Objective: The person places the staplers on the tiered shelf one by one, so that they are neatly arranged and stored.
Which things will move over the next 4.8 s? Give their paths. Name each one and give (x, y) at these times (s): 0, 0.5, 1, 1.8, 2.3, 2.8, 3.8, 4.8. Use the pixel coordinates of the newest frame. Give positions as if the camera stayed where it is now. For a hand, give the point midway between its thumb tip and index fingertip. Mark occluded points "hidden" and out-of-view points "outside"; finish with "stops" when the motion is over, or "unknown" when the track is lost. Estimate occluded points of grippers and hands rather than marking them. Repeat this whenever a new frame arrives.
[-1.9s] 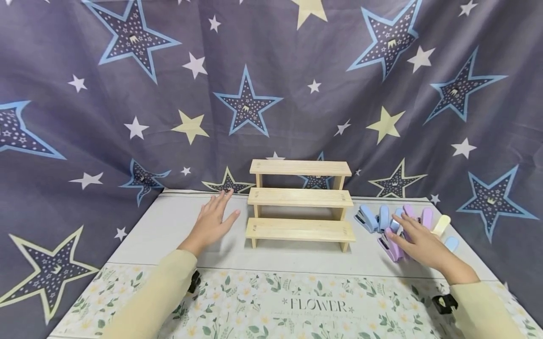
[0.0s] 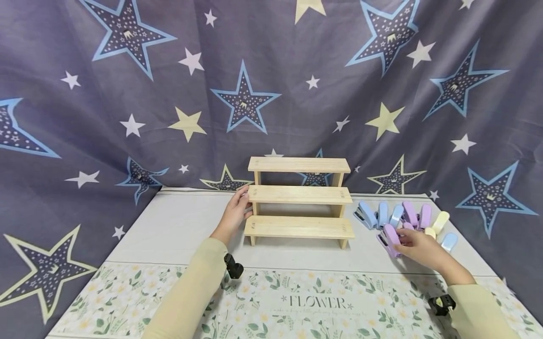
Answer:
purple mini stapler: (391, 240) (391, 241) (388, 242) (377, 203) (340, 191) (300, 178) (277, 154) (276, 152)
right hand: (388, 238) (386, 241) (384, 243) (370, 206) (334, 194) (295, 181) (271, 157) (270, 155)

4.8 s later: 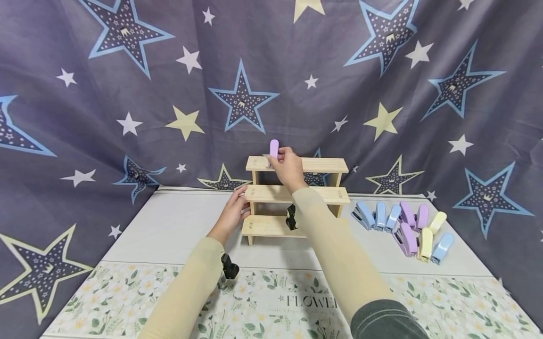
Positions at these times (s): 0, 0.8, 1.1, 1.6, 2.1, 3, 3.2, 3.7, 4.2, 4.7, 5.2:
right hand: (268, 154) (271, 152) (281, 155) (311, 164) (349, 185) (399, 219) (401, 224) (403, 234) (398, 238) (395, 240) (395, 242)

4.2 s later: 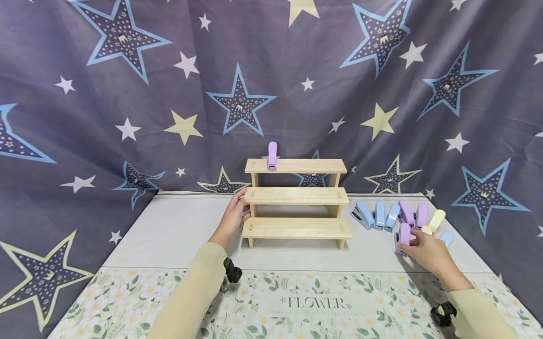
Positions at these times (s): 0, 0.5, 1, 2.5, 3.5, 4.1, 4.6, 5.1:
purple mini stapler: (404, 238) (402, 238) (400, 240) (353, 186) (305, 164) (298, 156) stops
right hand: (398, 236) (395, 239) (395, 240) (348, 190) (299, 167) (291, 160) stops

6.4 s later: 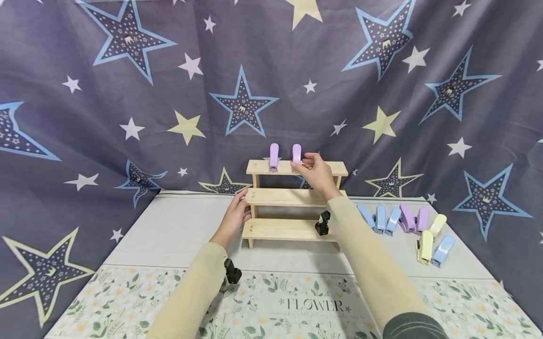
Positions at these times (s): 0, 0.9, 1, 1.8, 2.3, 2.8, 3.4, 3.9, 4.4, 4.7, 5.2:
blue mini stapler: (367, 216) (367, 216) (367, 216) (367, 216) (367, 216) (361, 218) (359, 219) (359, 221) (360, 220) (362, 213) (366, 196)
right hand: (293, 159) (319, 168) (326, 171) (356, 200) (359, 211) (359, 217) (354, 220) (354, 222) (355, 220) (357, 215) (360, 198)

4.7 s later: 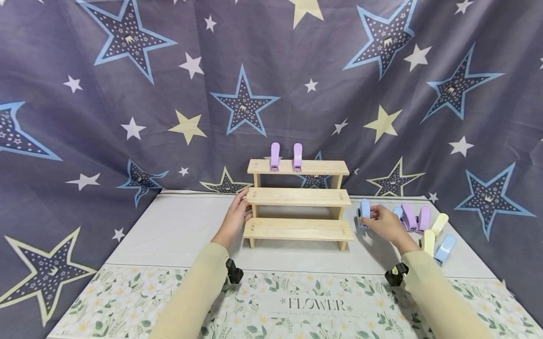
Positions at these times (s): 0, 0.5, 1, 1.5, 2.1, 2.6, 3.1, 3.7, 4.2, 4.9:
blue mini stapler: (364, 212) (367, 195) (363, 178) (345, 167) (324, 161) (321, 159) stops
right hand: (358, 214) (361, 197) (357, 181) (339, 171) (319, 164) (315, 161) (314, 159) stops

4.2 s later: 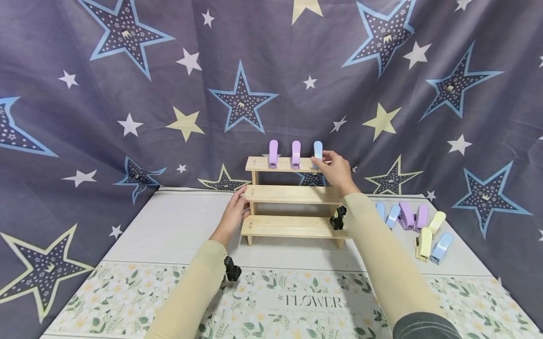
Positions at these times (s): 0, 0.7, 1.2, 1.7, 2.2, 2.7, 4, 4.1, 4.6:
right hand: (312, 155) (314, 153) (327, 156) (349, 168) (382, 189) (412, 218) (413, 236) (412, 236) (411, 245)

